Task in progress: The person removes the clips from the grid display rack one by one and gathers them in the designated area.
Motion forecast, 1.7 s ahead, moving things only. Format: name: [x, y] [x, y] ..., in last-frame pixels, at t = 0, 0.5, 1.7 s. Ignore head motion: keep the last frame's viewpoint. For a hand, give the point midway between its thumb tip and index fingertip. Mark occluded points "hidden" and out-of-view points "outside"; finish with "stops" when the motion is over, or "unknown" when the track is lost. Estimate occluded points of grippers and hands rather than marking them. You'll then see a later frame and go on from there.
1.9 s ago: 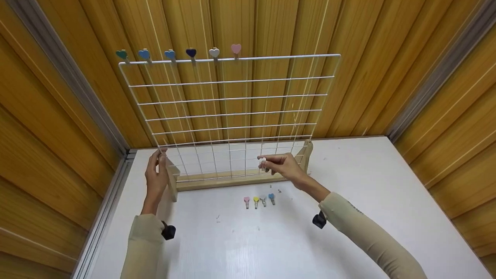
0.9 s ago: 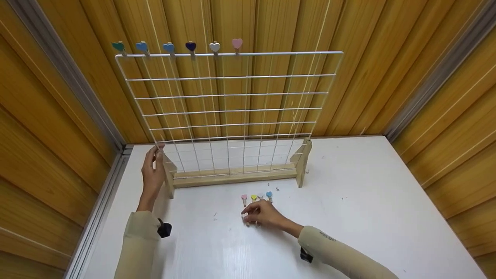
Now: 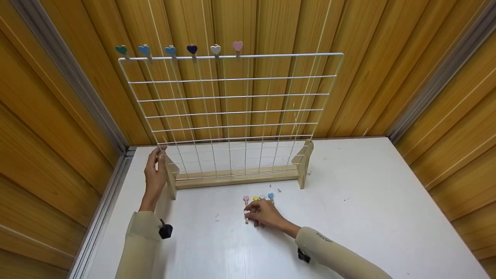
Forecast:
right hand: [249, 216] [249, 214] [246, 66]

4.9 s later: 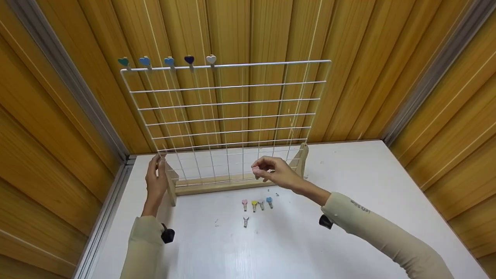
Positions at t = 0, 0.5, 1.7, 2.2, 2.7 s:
pink heart clip: [256, 170] [265, 193] [255, 218] stops
right hand: [257, 173] [267, 194] [257, 218] [258, 217] [259, 167]

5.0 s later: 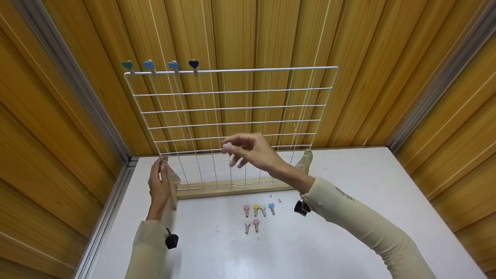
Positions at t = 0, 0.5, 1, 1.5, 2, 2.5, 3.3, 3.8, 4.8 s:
white heart clip: [228, 148] [245, 188] [261, 198] [266, 210] [264, 220] [268, 224] stops
right hand: [229, 149] [244, 191] [262, 199] [267, 211] [266, 219] [270, 223] [269, 219] [268, 200] [231, 110]

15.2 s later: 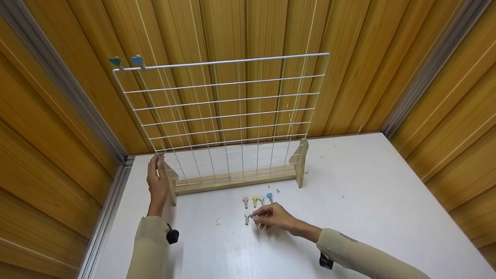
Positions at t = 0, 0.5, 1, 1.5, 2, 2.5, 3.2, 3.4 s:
light blue heart clip: [255, 219] [254, 235] [252, 241] [252, 237] [251, 233] stops
right hand: [257, 222] [254, 237] [254, 241] [253, 237] [253, 233] [253, 219] [222, 159] unknown

